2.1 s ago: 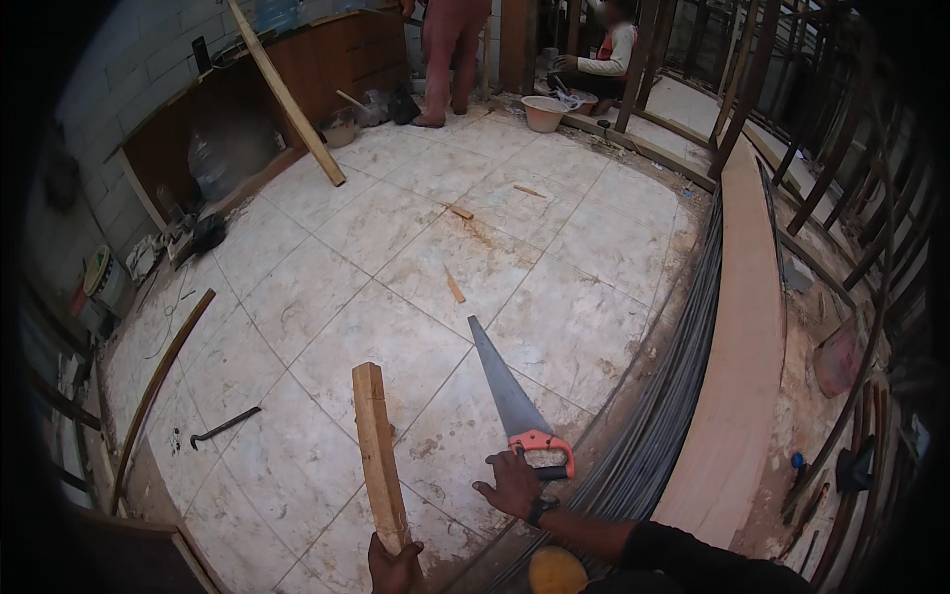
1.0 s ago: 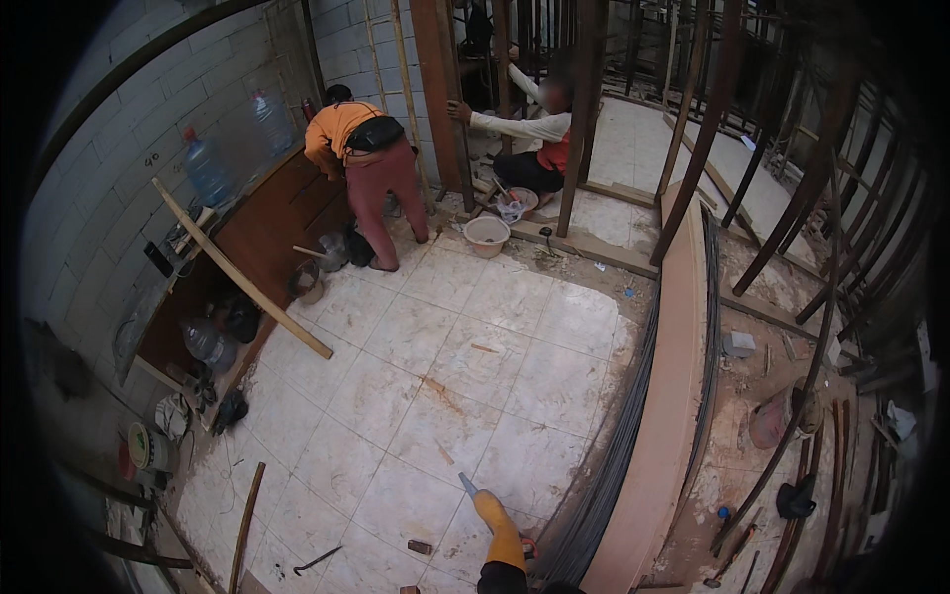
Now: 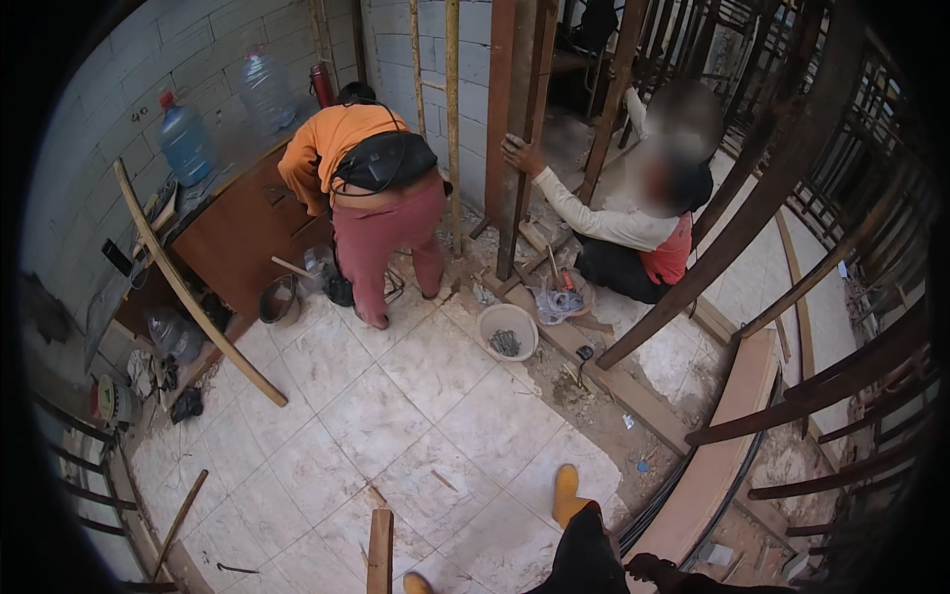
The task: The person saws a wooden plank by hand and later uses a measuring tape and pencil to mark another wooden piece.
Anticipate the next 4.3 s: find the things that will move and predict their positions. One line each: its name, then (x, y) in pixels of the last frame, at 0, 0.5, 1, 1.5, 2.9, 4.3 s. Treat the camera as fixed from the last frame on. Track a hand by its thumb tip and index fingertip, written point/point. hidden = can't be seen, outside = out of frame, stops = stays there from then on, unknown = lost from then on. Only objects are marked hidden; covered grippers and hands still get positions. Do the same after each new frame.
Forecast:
wooden plank: (380, 557) (478, 514) (474, 482) (491, 443) hidden (464, 495)
black tape measure with yellow blade: (585, 353) (585, 353) (577, 342) (520, 416) (515, 386) (456, 566)
orange carpenter pencil: hidden hidden hidden hidden (550, 275) (475, 468)
left hand: outside (488, 554)/(475, 553) (476, 516)/(462, 507) (515, 421)/(512, 418) (520, 392)/(508, 378) (451, 563)/(454, 564)
right hand: (619, 565)/(622, 567) (582, 402)/(586, 392) (575, 348)/(578, 334) (518, 426)/(514, 403) (550, 275)/(554, 274) (485, 467)/(470, 469)

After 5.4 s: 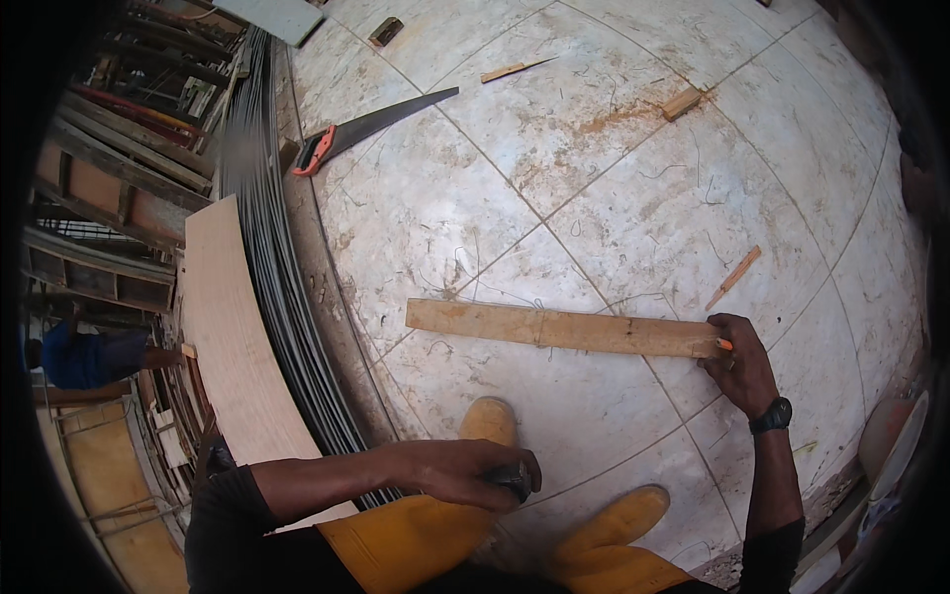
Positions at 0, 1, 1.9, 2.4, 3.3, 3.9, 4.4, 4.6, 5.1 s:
wooden plank: (564, 330) (584, 295) (584, 295) (589, 297) (590, 289) (607, 292) (589, 287) stops
black tape measure with yellow blade: (509, 480) (574, 469) (468, 355) (467, 330) (461, 309) (451, 311) stops
orange carpenter pencil: (724, 345) (666, 462) (719, 373) (745, 324) (738, 302) (711, 270) (705, 315) stops
left hand: (513, 501)/(529, 481) (603, 465)/(588, 469) (496, 341)/(481, 352) (507, 317)/(484, 330) (513, 297)/(473, 310) (505, 297)/(458, 303) stops
right hand: (712, 364)/(723, 331) (616, 468)/(623, 452) (696, 354)/(710, 361) (720, 334)/(734, 306) (706, 324)/(726, 305) (741, 221)/(712, 252) (684, 300)/(679, 288) (674, 312)/(670, 302) (665, 310)/(663, 305)

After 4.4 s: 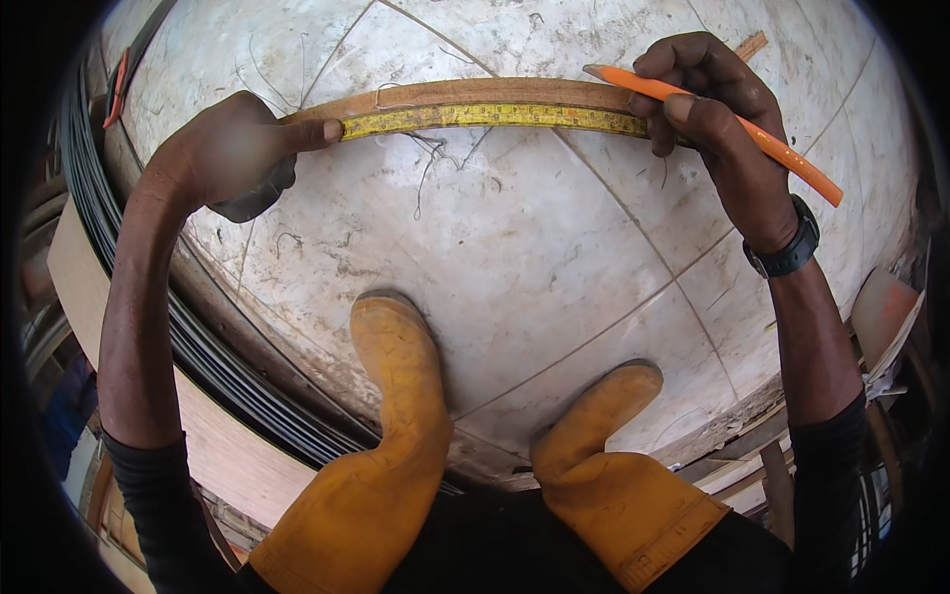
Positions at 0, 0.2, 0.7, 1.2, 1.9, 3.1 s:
orange carpenter pencil: (720, 119) (723, 115) (714, 110) (713, 110) (712, 108) (718, 78)
right hand: (676, 86)/(656, 65) (650, 109)/(635, 91) (632, 104)/(623, 95) unknown

